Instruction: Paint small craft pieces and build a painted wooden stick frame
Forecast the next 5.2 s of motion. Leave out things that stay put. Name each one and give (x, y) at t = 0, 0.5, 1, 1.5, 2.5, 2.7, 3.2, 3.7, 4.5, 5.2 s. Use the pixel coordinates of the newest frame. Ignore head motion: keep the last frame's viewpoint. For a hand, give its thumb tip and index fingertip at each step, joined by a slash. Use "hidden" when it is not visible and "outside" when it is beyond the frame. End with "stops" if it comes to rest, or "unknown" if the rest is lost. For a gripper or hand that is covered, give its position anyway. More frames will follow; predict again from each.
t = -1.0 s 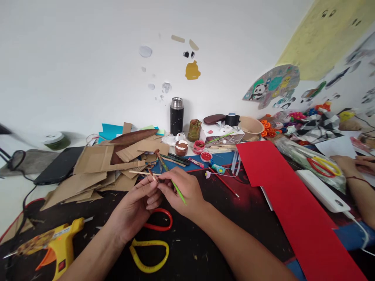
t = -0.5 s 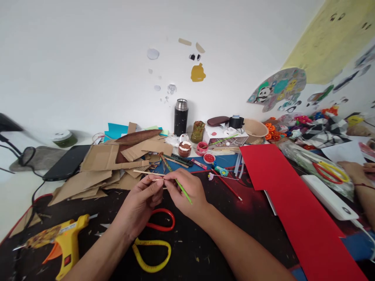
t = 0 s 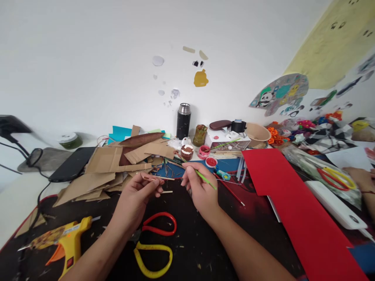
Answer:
green paintbrush: (200, 175) (208, 174) (205, 176) (204, 175) (186, 185) (185, 186) (182, 191) (183, 190) (187, 188) (187, 188)
left hand: (163, 179)/(156, 182) (161, 177)/(154, 179) (164, 179)/(157, 181) (164, 179)/(157, 181) (162, 180)/(155, 181) (163, 181)/(156, 183) (166, 184)/(161, 188) (168, 184)/(166, 177) (157, 180)/(154, 178) (161, 182)/(158, 179)
right hand: (188, 167)/(181, 167) (201, 164)/(188, 173) (196, 167)/(184, 177) (195, 166)/(183, 176) (174, 178)/(165, 180) (168, 183)/(165, 182) (164, 188)/(163, 188) (169, 185)/(165, 187) (176, 179)/(172, 182) (176, 179)/(171, 181)

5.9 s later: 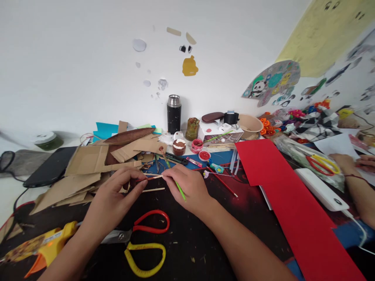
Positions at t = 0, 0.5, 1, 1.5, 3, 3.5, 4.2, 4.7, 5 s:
green paintbrush: (178, 184) (189, 172) (175, 191) (184, 184) (179, 184) (174, 190) (172, 197) (172, 196) (181, 185)
left hand: (150, 181)/(147, 181) (145, 175)/(140, 179) (138, 171)/(133, 177) (139, 172)/(133, 175) (137, 170)/(133, 177) (136, 172)/(133, 177) (135, 173)/(132, 175) (137, 176)/(132, 177) (135, 176)/(130, 179)
right hand: (166, 176)/(161, 178) (178, 166)/(171, 168) (164, 188)/(154, 190) (172, 176)/(162, 180) (168, 177)/(159, 183) (162, 184)/(154, 189) (157, 193)/(149, 196) (158, 191)/(150, 195) (169, 178)/(159, 182)

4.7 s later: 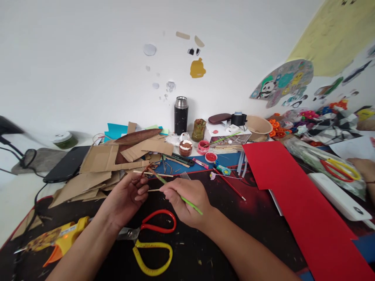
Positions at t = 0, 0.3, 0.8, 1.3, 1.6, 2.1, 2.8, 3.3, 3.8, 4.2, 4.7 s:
green paintbrush: (179, 196) (188, 186) (188, 185) (186, 189) (186, 187) (187, 183) (190, 180) (189, 183) (187, 183) (185, 185) (192, 181)
left hand: (145, 175)/(140, 177) (143, 176)/(138, 178) (145, 175)/(142, 177) (144, 170)/(140, 172) (145, 171)/(141, 174) (143, 174)/(142, 175) (145, 177)/(148, 175) (144, 177)/(147, 176) (144, 171)/(141, 173) (143, 168)/(140, 171) (144, 175)/(144, 175)
right hand: (166, 191)/(159, 195) (177, 178)/(167, 182) (176, 178)/(167, 182) (175, 182)/(165, 185) (175, 179)/(166, 183) (177, 175)/(168, 182) (180, 172)/(170, 179) (178, 173)/(167, 181) (178, 173)/(168, 183) (175, 177)/(165, 186) (181, 171)/(170, 179)

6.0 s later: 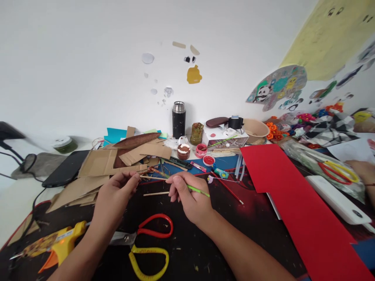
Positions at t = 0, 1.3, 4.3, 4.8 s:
green paintbrush: (187, 186) (187, 181) (196, 176) (193, 177)
right hand: (176, 176)/(164, 185) (177, 172)/(167, 180) (186, 166)/(175, 174) (183, 167)/(174, 175)

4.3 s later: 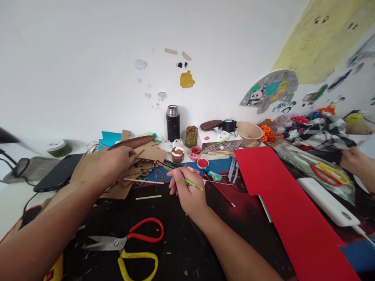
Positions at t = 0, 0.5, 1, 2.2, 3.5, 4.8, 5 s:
green paintbrush: (186, 180) (183, 181) (184, 180) (174, 189) (182, 181) stops
short brown painted stick: hidden (140, 153) (140, 152) (148, 165) hidden hidden hidden
right hand: (175, 170)/(166, 178) (173, 171)/(165, 179) (174, 170)/(165, 178) (163, 181)/(158, 186) (172, 172)/(164, 177) stops

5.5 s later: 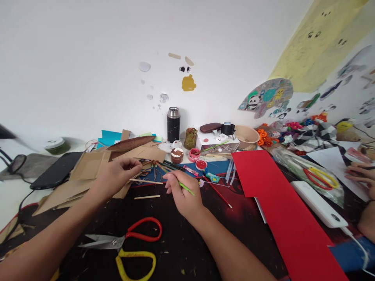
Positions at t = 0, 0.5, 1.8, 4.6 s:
left hand: (144, 165)/(140, 170) (145, 166)/(141, 171) (142, 168)/(140, 171) (137, 151)/(134, 156)

